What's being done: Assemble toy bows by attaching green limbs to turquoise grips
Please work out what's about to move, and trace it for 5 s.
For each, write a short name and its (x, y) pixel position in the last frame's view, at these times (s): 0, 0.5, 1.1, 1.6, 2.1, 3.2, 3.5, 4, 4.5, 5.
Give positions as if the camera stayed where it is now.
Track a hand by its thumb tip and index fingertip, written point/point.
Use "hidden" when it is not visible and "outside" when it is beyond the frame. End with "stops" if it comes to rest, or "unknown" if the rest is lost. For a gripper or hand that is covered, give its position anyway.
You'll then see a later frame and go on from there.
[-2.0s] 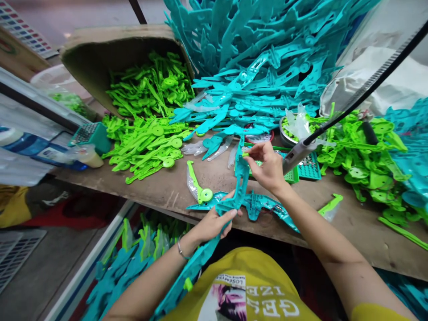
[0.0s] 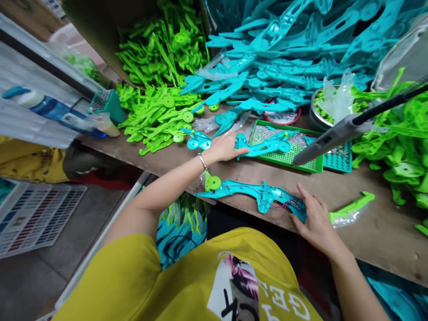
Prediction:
turquoise bow grip cover half: (241, 144) (244, 132) stops
left hand: (248, 150)/(239, 133) (249, 132)/(245, 117) (275, 214)/(270, 201) (273, 200)/(270, 200) (272, 210)/(279, 194) (275, 213)/(282, 182) (274, 202)/(280, 180) (272, 197)/(280, 196) (272, 199)/(276, 189) (275, 198)/(277, 192)
right hand: (292, 210)/(298, 184) (289, 210)/(292, 181) (300, 209)/(302, 189) (271, 217)/(273, 214) (290, 206)/(288, 204) (284, 199)/(285, 202) (286, 208)/(286, 209) (286, 209)/(285, 206) (294, 200)/(292, 193) (287, 200)/(292, 194)

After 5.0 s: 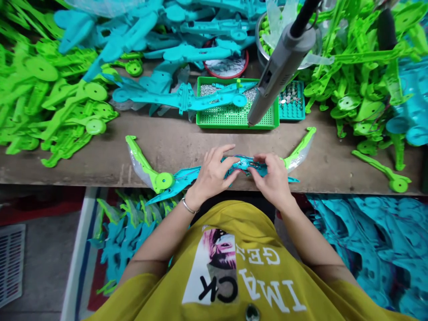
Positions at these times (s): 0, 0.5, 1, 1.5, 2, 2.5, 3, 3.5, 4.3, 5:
left hand: (237, 170)/(239, 162) (234, 164)/(236, 162) (223, 171)/(241, 159) (229, 168)/(235, 166) (224, 166)/(229, 164) (225, 169)/(228, 165) (237, 173)/(235, 174) (231, 166)/(231, 150) (233, 167)/(236, 167) (235, 165)/(234, 168)
right hand: (250, 167)/(253, 160) (248, 168)/(247, 160) (241, 179)/(237, 177) (241, 178)/(238, 176) (237, 174)/(235, 168) (238, 169)/(238, 158) (234, 166)/(239, 152) (240, 169)/(239, 156) (234, 156)/(241, 155) (243, 161)/(240, 161)

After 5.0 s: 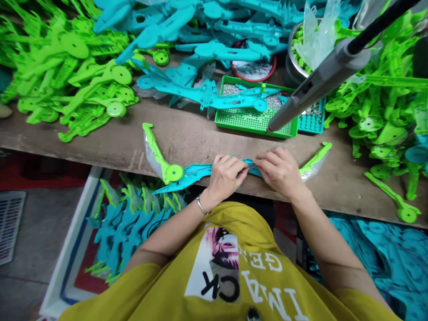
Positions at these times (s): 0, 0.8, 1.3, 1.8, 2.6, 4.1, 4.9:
left hand: (246, 167)/(245, 170) (242, 174)/(248, 169) (245, 191)/(246, 170) (243, 193)/(246, 169) (242, 189)/(246, 168) stops
right hand: (256, 166)/(252, 165) (254, 161)/(247, 160) (246, 162)/(244, 163) (246, 162)/(244, 165) (248, 162)/(246, 164) (246, 162)/(246, 158) (268, 169)/(265, 165)

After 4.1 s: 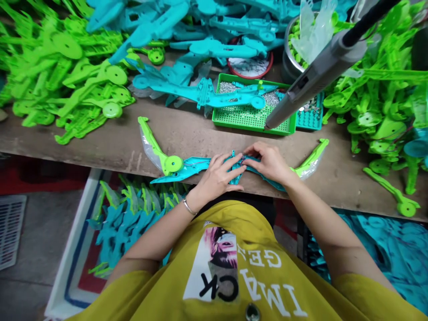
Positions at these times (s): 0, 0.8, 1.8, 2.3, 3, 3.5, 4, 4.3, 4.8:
right hand: (244, 160)/(244, 156) (267, 167)/(264, 163) (269, 169)/(264, 167) (273, 176)/(269, 174) (272, 174)/(269, 172) (274, 175)/(270, 173) (274, 177)/(266, 176) (275, 176)/(271, 177) (276, 177)/(273, 178)

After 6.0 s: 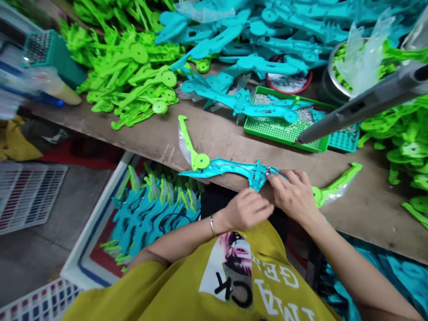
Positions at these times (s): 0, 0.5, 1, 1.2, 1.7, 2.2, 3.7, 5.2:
turquoise bow grip cover half: (242, 104) (242, 104) (242, 104) (239, 106) (199, 154) (221, 164) (333, 191) (266, 165)
turquoise bow body with green limbs: (257, 175) (255, 173) (256, 172) (255, 172) (251, 173) (247, 173) (258, 174) (251, 173)
left hand: (264, 212)/(272, 209) (267, 196)/(272, 178) (265, 190)/(271, 181) (264, 188)/(271, 179) unknown
right hand: (273, 183)/(265, 179) (278, 181)/(266, 175) (277, 155)/(262, 146) (255, 115)/(251, 94) (208, 156)/(201, 152) (251, 174)/(244, 158) (340, 202)/(332, 173) (278, 175)/(272, 157)

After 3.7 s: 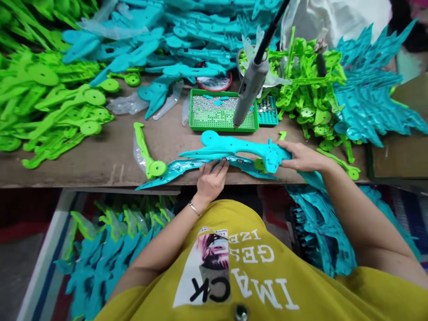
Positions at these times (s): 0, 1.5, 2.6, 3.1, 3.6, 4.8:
turquoise bow grip cover half: (271, 156) (220, 154) (217, 164) stops
left hand: (223, 172)/(230, 163) (223, 174)/(229, 164) (231, 187)/(231, 173) (231, 188)/(231, 175) (212, 192)/(224, 186) (199, 166)/(199, 160)
right hand: (277, 162)/(269, 145) (231, 159)/(223, 146) (226, 167)/(218, 155) (227, 169)/(216, 149) (226, 168)/(215, 148) (226, 154)/(222, 145)

